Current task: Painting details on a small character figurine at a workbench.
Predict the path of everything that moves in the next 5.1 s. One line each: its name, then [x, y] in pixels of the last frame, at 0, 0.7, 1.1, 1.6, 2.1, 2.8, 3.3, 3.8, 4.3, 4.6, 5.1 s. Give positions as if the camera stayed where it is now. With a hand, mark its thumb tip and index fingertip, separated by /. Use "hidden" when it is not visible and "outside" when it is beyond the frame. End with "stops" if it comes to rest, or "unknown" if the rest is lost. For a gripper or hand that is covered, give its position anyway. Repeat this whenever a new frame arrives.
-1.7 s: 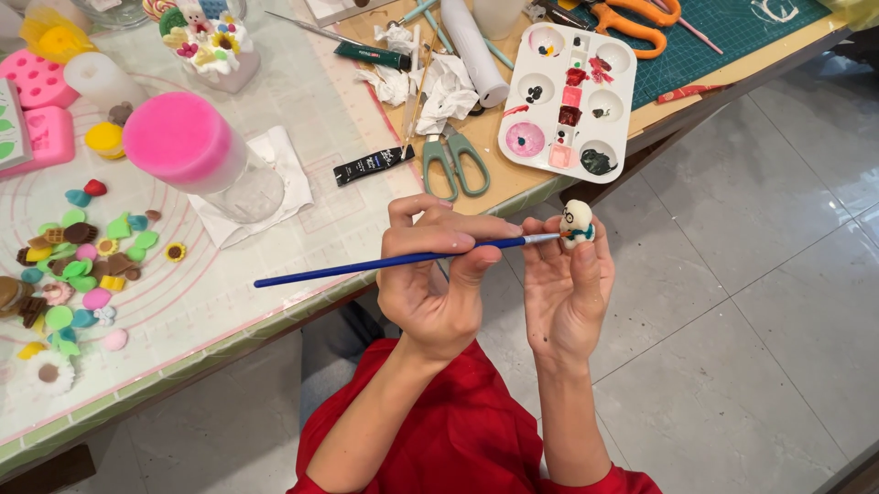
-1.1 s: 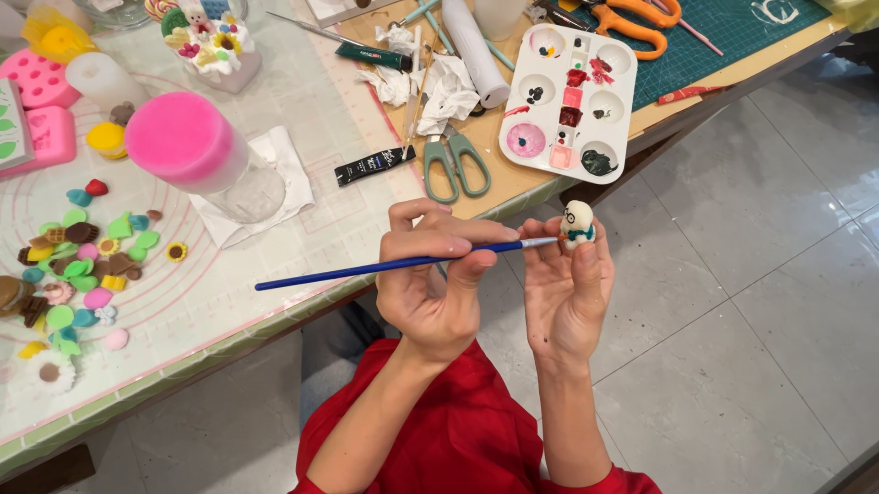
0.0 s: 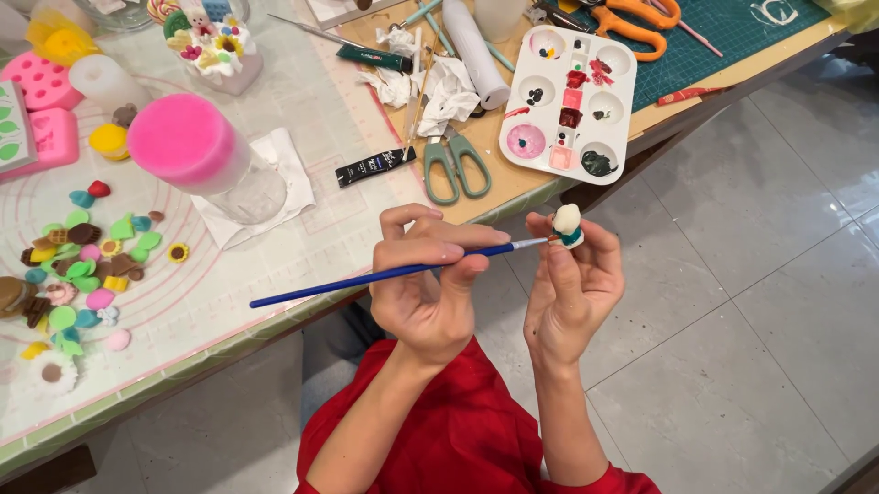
blue-handled paintbrush: [404, 270] [398, 265] [395, 260] [394, 261] [393, 273] [396, 267] [397, 265] [375, 255] [389, 221] [385, 224] [394, 272]
small white and teal character figurine: [567, 226] [565, 227] [562, 226] [560, 227] [556, 225] [554, 229] [553, 231] [539, 236] [523, 250] stops
left hand: [482, 259]/[445, 251] [471, 254]/[438, 248] [466, 248]/[435, 245] [465, 250]/[434, 246] [464, 261]/[433, 254] [466, 258]/[437, 252] [468, 257]/[437, 252] [463, 248]/[431, 242] [483, 241]/[456, 231] [483, 242]/[455, 232] [498, 257]/[467, 257]
right hand: [557, 248]/[577, 221] [556, 249]/[575, 223] [551, 248]/[573, 222] [548, 248]/[571, 225] [545, 243]/[574, 221] [543, 248]/[573, 228] [543, 248]/[572, 229] [531, 251]/[563, 233] [519, 256]/[546, 243] [516, 259]/[542, 248] [510, 259]/[543, 248]

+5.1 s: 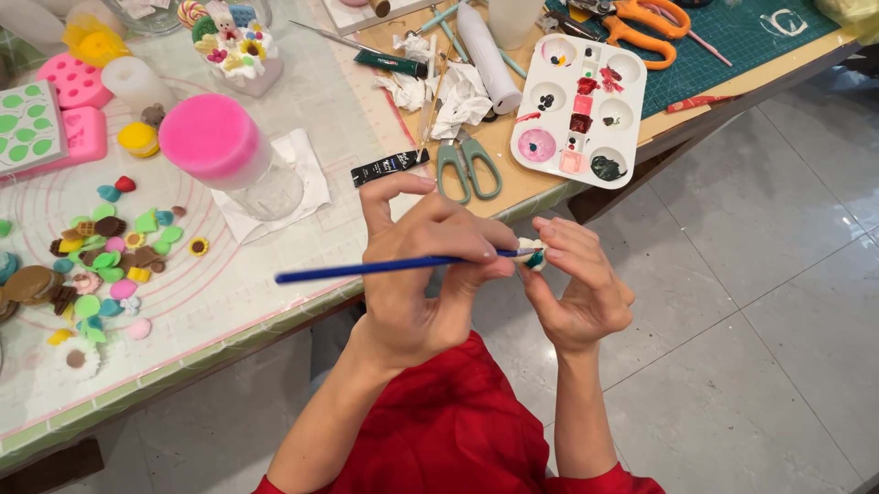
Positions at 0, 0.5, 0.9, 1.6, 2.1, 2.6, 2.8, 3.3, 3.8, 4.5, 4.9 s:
blue-handled paintbrush: [409, 263] [416, 277] [418, 281] [413, 280] [379, 284] [271, 252] [308, 269] [328, 218] [525, 89] [493, 93] [433, 157]
small white and teal character figurine: [530, 252] [530, 252] [531, 253] [530, 253] [526, 250] [591, 234] [589, 255] [602, 245] [640, 195] [617, 190] [625, 216]
left hand: [510, 251]/[480, 249] [513, 257]/[490, 261] [513, 258]/[488, 263] [511, 258]/[487, 263] [492, 251]/[458, 256] [345, 258]/[313, 241] [393, 270]/[357, 252] [403, 209]/[379, 209] [546, 105]/[540, 102] [524, 106]/[515, 103] [498, 163]/[474, 162]
right hand: [519, 257]/[551, 246] [520, 256]/[551, 246] [519, 257]/[553, 247] [518, 257]/[554, 249] [520, 256]/[552, 245] [599, 252]/[571, 223] [597, 272]/[571, 244] [602, 264]/[583, 244] [649, 207]/[627, 189] [630, 204]/[604, 186] [638, 224]/[604, 210]

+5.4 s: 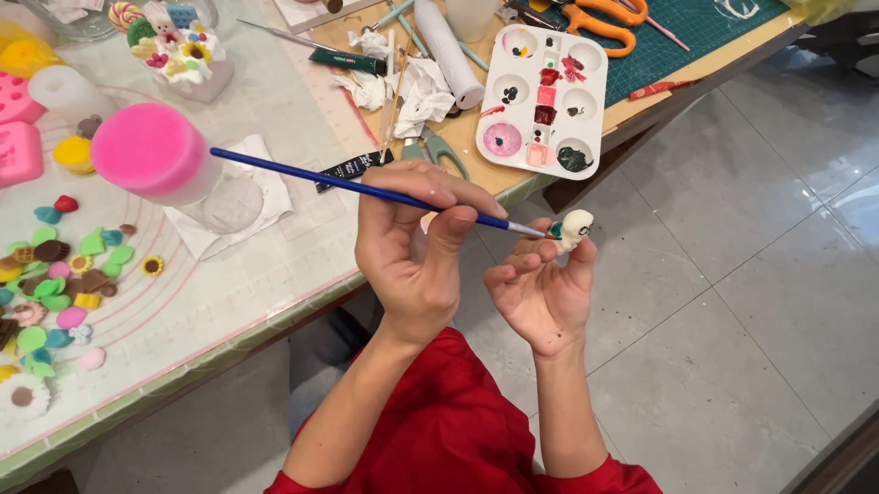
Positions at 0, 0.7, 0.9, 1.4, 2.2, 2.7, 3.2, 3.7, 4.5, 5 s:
blue-handled paintbrush: [385, 193] [393, 191] [390, 190] [395, 192] [392, 179] [398, 176] [392, 197] [390, 199] [384, 196] [384, 193]
left hand: [469, 208]/[438, 203] [470, 205]/[444, 200] [467, 203]/[441, 200] [467, 204]/[441, 200] [455, 194]/[436, 188] [455, 189]/[438, 185] [467, 209]/[440, 205] [473, 212]/[445, 209] [468, 208]/[440, 206] [466, 209]/[439, 202]

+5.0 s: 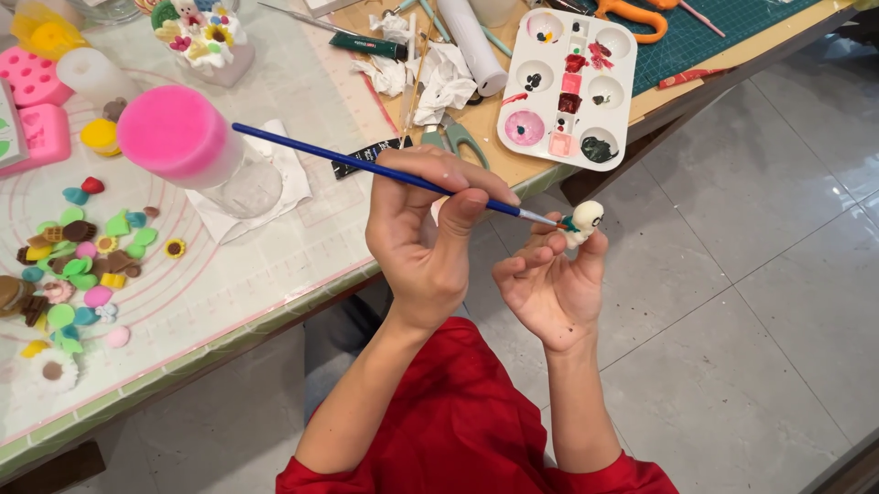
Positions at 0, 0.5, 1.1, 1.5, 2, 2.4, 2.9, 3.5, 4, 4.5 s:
blue-handled paintbrush: [400, 176] [406, 172] [414, 165] [408, 166] [408, 167] [411, 163] [403, 165] stops
right hand: [598, 231]/[559, 221] [599, 232]/[559, 223] [598, 233]/[559, 226] [598, 234]/[557, 226] [597, 233]/[556, 227] [597, 234]/[556, 226] [601, 239]/[558, 226] [606, 241]/[559, 227] stops

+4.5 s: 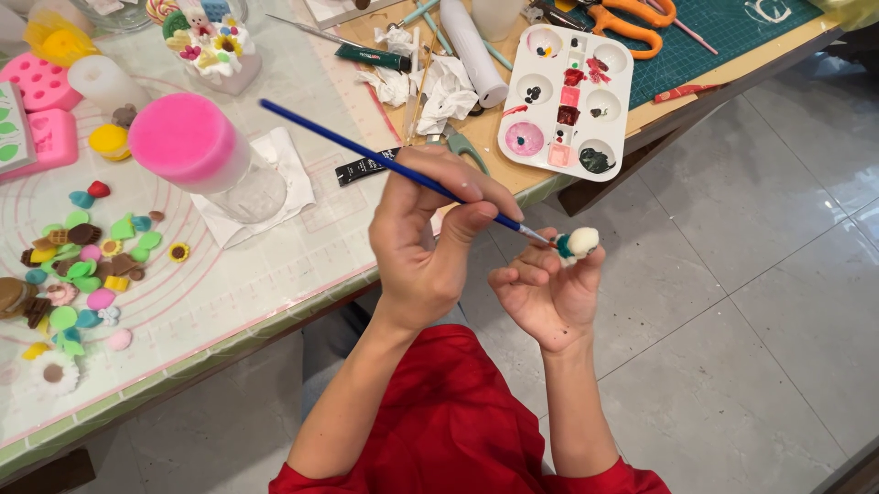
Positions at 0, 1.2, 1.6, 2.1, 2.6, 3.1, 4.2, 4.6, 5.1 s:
blue-handled paintbrush: [409, 173] [458, 385] [457, 386] [451, 372] [247, 271] outside [313, 168] [477, 94] [513, 107]
small white and teal character figurine: [577, 244] [589, 299] [590, 295] [596, 287] [533, 207] [418, 98] [509, 168] [568, 195] [560, 192]
left hand: [491, 202]/[463, 197] [555, 308]/[548, 329] [557, 310]/[546, 328] [552, 307]/[539, 318] [374, 233]/[337, 238] [41, 204]/[29, 215] [361, 155]/[355, 155] [515, 117]/[507, 113] [537, 124]/[527, 122]
right hand: [602, 254]/[555, 240] [609, 299]/[579, 278] [610, 298]/[580, 275] [616, 291]/[582, 269] [548, 220]/[519, 199] [440, 106]/[413, 106] [524, 178]/[505, 180] [579, 205]/[562, 202] [574, 199]/[555, 197]

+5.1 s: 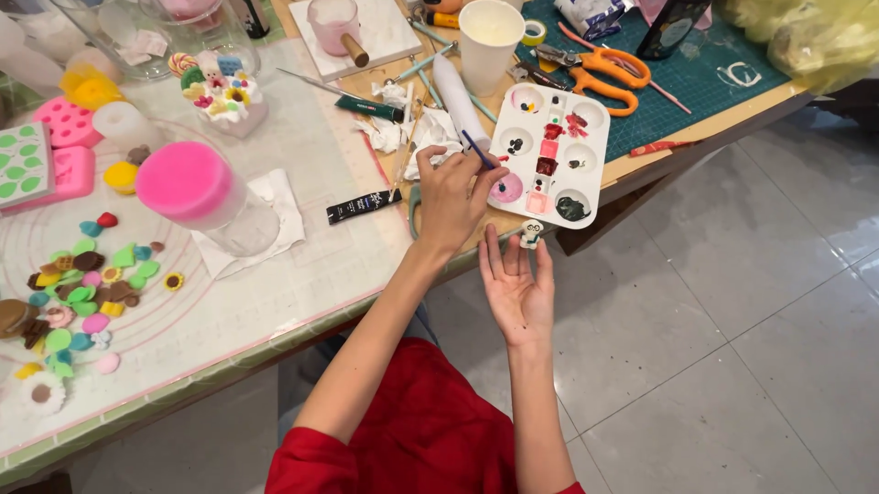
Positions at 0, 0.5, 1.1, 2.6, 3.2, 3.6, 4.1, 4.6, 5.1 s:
blue-handled paintbrush: [482, 155] [480, 154] [306, 219] [222, 265] [220, 266] [219, 264] [222, 263] [226, 260] [231, 258]
small white and teal character figurine: [530, 235] [526, 233] [492, 232] [421, 243] stops
left hand: [503, 172]/[495, 169] [501, 171]/[495, 167] [341, 218]/[355, 214] [287, 265]/[308, 254] [283, 266]/[306, 255] [284, 264]/[308, 252] [287, 262]/[307, 251] [293, 262]/[315, 251] [293, 262]/[316, 252]
right hand: [543, 242]/[524, 239] [538, 240]/[521, 238] [508, 241]/[483, 237] [441, 250]/[409, 246] stops

